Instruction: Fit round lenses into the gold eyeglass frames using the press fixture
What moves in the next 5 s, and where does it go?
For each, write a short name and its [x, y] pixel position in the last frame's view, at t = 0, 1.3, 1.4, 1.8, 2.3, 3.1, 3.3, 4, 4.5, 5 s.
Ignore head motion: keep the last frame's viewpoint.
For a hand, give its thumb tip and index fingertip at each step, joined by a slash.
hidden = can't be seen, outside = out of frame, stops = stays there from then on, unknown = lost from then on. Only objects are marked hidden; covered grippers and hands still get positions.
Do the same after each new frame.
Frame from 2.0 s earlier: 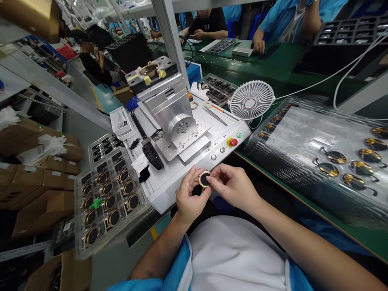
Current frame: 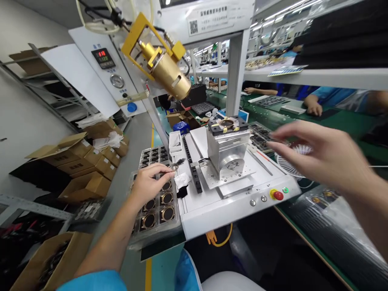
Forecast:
gold round frame: hidden [287, 205] [281, 209] [278, 209] [289, 248] [267, 243] [292, 272] [256, 252] [251, 251] [243, 249]
gold round frame: [172, 170] [234, 123] [235, 123] [234, 114] stops
round black lens with ribbon cable: outside outside outside outside outside outside [319, 241] [268, 230] [262, 227] [247, 216]
left hand: [172, 173]/[172, 174] [238, 146]/[233, 125] [236, 147]/[233, 124] [239, 232]/[247, 219] [281, 254]/[276, 233] [265, 249]/[258, 232] outside/[278, 243] [248, 260]/[256, 223] [245, 261]/[251, 222] [242, 263]/[239, 217]

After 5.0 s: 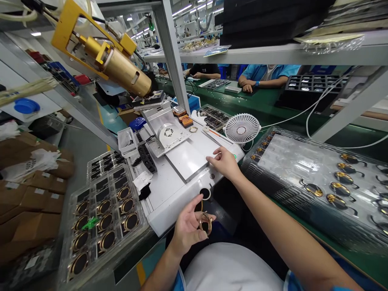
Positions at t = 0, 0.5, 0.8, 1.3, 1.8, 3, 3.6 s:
gold round frame: [205, 224] [228, 227] [224, 225] [214, 212] [211, 208] [214, 212] [201, 200]
round black lens with ribbon cable: [206, 193] [219, 185] [222, 190] [223, 196] [212, 207] [216, 210] [202, 200]
left hand: [206, 237]/[202, 196] [232, 239]/[221, 196] [228, 241]/[220, 209] [219, 226]/[211, 199] [213, 223]/[206, 199] [218, 225]/[209, 202] [203, 207]/[197, 192]
right hand: [208, 158]/[214, 157] [217, 188]/[213, 187] [218, 192]/[219, 193] [218, 196]/[222, 199] [210, 212]/[220, 205] [209, 210]/[221, 212] [204, 157]/[213, 163]

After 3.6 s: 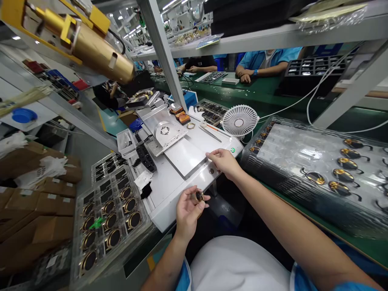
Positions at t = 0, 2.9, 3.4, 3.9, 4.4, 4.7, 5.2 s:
gold round frame: [136, 105] [136, 105] [143, 106] [162, 86] [229, 165] [230, 168] [226, 202]
gold round frame: hidden [100, 216] [98, 174] [140, 105] [148, 103] [149, 90] [149, 90]
left hand: [202, 202]/[196, 188] [112, 214]/[111, 208] [119, 178]/[122, 179] [153, 106]/[156, 112] [169, 129]/[160, 110] [183, 193]/[182, 174] [224, 210]/[222, 193]

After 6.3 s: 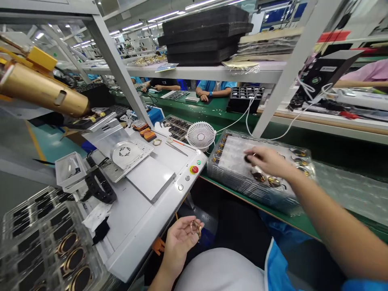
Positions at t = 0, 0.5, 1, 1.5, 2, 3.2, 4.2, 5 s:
gold round frame: [196, 230] [196, 241] [182, 233] [194, 232] [200, 232] [185, 221] [183, 223] [176, 216]
round black lens with ribbon cable: [248, 158] [180, 212] [166, 216] [162, 204] [180, 203] [174, 219] [172, 220] [150, 229]
left hand: [197, 234]/[194, 218] [191, 257]/[189, 211] [175, 245]/[179, 209] [197, 240]/[176, 207] [204, 252]/[192, 211] [187, 234]/[177, 212] [186, 235]/[174, 217] [179, 226]/[155, 206]
right hand: [247, 158]/[243, 158] [196, 209]/[191, 210] [175, 175]/[177, 176] [172, 211]/[172, 204] [188, 203]/[192, 198] [179, 224]/[190, 213] [173, 225]/[188, 221] [171, 195]/[181, 197]

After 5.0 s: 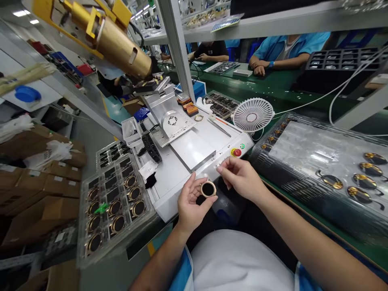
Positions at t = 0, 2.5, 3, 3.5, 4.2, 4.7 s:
gold round frame: hidden [178, 92] [172, 94] [193, 78] [238, 168] [229, 198]
gold round frame: hidden [94, 190] [111, 161] [158, 86] [163, 76] [163, 76]
left hand: [214, 198]/[195, 173] [99, 192]/[101, 191] [124, 171]/[124, 173] [162, 91]/[167, 96] [180, 140]/[174, 120] [228, 201]/[227, 187]

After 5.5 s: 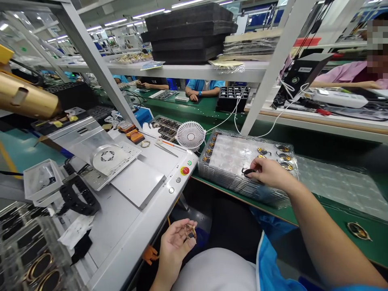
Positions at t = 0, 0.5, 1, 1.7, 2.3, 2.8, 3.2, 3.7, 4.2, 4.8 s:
gold round frame: [190, 232] [181, 246] [184, 246] [170, 243] [193, 242] [190, 241] [175, 232] [176, 233] stops
round black lens with ribbon cable: [249, 171] [183, 216] [172, 210] [159, 218] [172, 207] [177, 210] [175, 223] [170, 234] [171, 234] [169, 237]
left hand: [195, 238]/[189, 222] [174, 270]/[184, 215] [181, 266]/[173, 211] [165, 260]/[162, 216] [201, 257]/[179, 216] [197, 255]/[182, 217] [175, 248]/[168, 222] [180, 250]/[167, 224] [181, 249]/[166, 225] [182, 248]/[166, 230]
right hand: [247, 174]/[250, 172] [190, 210]/[187, 215] [181, 205]/[175, 205] [163, 174]/[167, 174] [173, 208]/[173, 206] [176, 215]/[182, 211] [175, 223]/[184, 221] [170, 238]/[181, 225] [169, 240]/[179, 224] [164, 241]/[181, 232]

